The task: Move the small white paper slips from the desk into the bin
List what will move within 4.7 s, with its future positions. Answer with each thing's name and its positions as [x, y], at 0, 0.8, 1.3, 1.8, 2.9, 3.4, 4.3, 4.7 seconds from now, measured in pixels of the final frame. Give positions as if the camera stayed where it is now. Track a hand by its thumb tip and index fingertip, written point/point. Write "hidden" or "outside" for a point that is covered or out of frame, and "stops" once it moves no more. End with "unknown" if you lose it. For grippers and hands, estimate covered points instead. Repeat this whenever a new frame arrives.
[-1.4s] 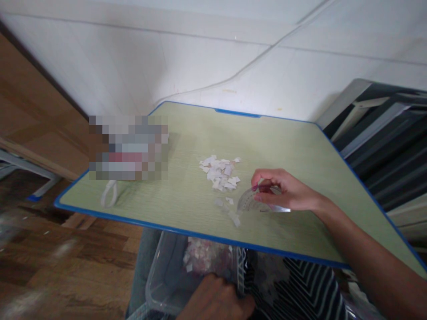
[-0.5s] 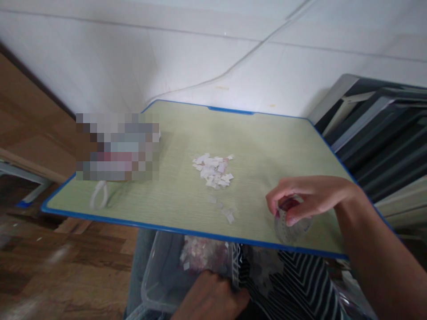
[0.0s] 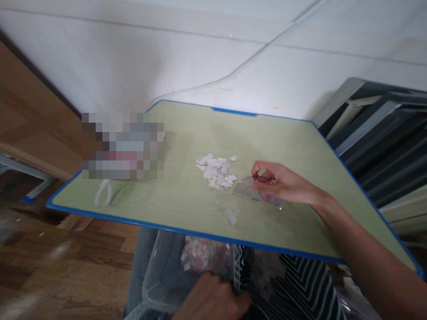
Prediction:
clear plastic protractor: [258, 191] [258, 190] [256, 181] [255, 191] [259, 183] [287, 222] [253, 186] [258, 182]
white paper slip: hidden [228, 183] [228, 183] [227, 195] [233, 187] [279, 248] hidden hidden
white paper slip: hidden hidden hidden hidden [226, 195] [226, 195] [226, 195] [234, 187]
right hand: [250, 186]/[256, 183] [248, 184]/[252, 180] [247, 180]/[251, 175] [246, 187]/[250, 184] [251, 178]/[253, 175] [278, 221]/[274, 216] [246, 182]/[247, 178] [251, 177]/[253, 174]

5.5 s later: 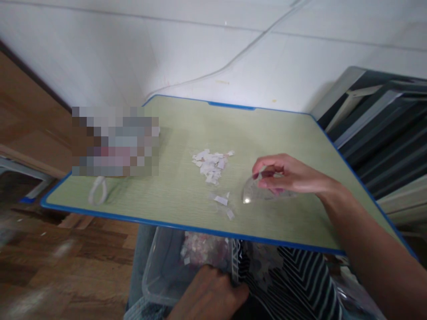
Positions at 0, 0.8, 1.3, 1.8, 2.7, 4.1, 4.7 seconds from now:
clear plastic protractor: [265, 188] [254, 182] [256, 182] [265, 177] [257, 184] [270, 185] [286, 213]
white paper slip: [222, 200] [222, 200] [225, 196] [226, 191] [226, 191] [243, 196] hidden
right hand: [256, 189]/[256, 185] [245, 179]/[248, 176] [248, 177]/[249, 173] [259, 175]/[259, 174] [249, 179]/[250, 176] [264, 183]/[265, 184] [277, 208]/[273, 205]

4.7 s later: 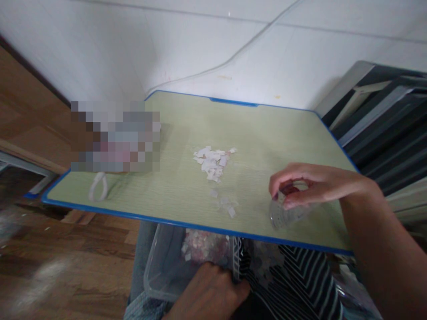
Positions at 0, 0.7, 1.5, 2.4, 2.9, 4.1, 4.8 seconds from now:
clear plastic protractor: [289, 212] [254, 162] [252, 158] [242, 168] [231, 181] [199, 211] [203, 201]
bunch of translucent film scraps: [226, 204] [226, 204] [226, 204] [226, 204] [226, 204] [192, 229] hidden
right hand: [280, 206]/[276, 203] [248, 157]/[250, 153] [249, 152]/[247, 148] [239, 166]/[241, 162] [230, 179]/[232, 174] [198, 204]/[201, 202] [198, 198]/[208, 195]

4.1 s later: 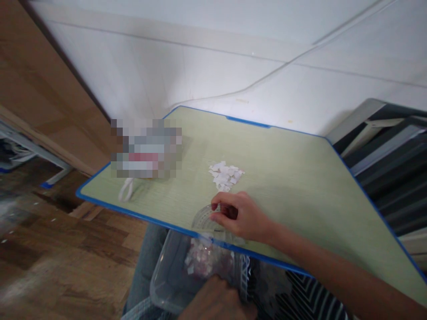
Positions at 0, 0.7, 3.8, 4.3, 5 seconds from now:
clear plastic protractor: [212, 223] [218, 214] [254, 201] [283, 235] [264, 191]
white paper slip: hidden hidden [230, 207] [277, 255] hidden
right hand: [212, 216]/[215, 214] [213, 210]/[222, 208] [249, 192]/[247, 196] [270, 221]/[270, 226] [259, 184]/[257, 187]

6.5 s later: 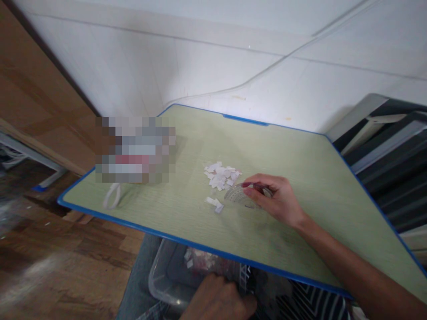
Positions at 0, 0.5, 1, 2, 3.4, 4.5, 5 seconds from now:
clear plastic protractor: [246, 197] [256, 203] [265, 201] [239, 199] [260, 201] [273, 205] [284, 196]
white paper slip: [219, 208] [229, 212] [239, 207] hidden hidden [249, 194] [249, 194]
narrow white paper slip: [211, 201] [211, 201] [211, 201] [211, 201] [230, 205] [246, 209] [257, 214]
right hand: [242, 190]/[238, 192] [249, 195]/[247, 199] [257, 194]/[255, 199] [238, 194]/[234, 193] [254, 195]/[251, 198] [262, 193]/[260, 198] [273, 187]/[272, 191]

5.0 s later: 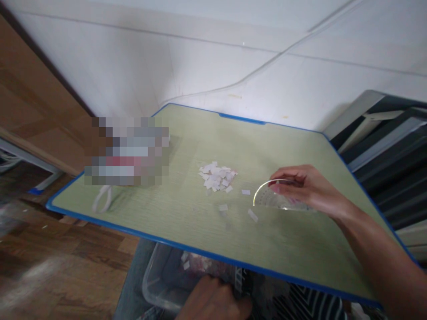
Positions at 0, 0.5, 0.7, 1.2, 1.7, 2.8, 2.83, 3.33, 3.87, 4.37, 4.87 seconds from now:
clear plastic protractor: [280, 196] [277, 200] [268, 193] [269, 199] [276, 190] [273, 205] [275, 211] [304, 262] [281, 217] [236, 215] [206, 206]
white paper slip: [246, 192] [246, 192] [246, 191] [247, 188] [251, 194] [262, 221] [265, 226] [299, 282] hidden hidden hidden
narrow white paper slip: [253, 215] [253, 215] [246, 199] [247, 204] [257, 201] [271, 218] [275, 224] [308, 285] hidden hidden hidden
translucent square slip: [223, 208] [223, 208] [223, 208] [223, 208] [223, 208] [223, 208] [223, 208] [223, 208] [223, 208] [210, 212] [196, 216]
right hand: [269, 188]/[268, 191] [264, 192]/[263, 196] [262, 190]/[259, 192] [263, 195]/[258, 196] [269, 181]/[268, 184] [267, 200]/[269, 204] [269, 205]/[271, 208] [295, 259]/[314, 251] [273, 209]/[277, 207] [231, 205]/[233, 201] [203, 202]/[194, 198]

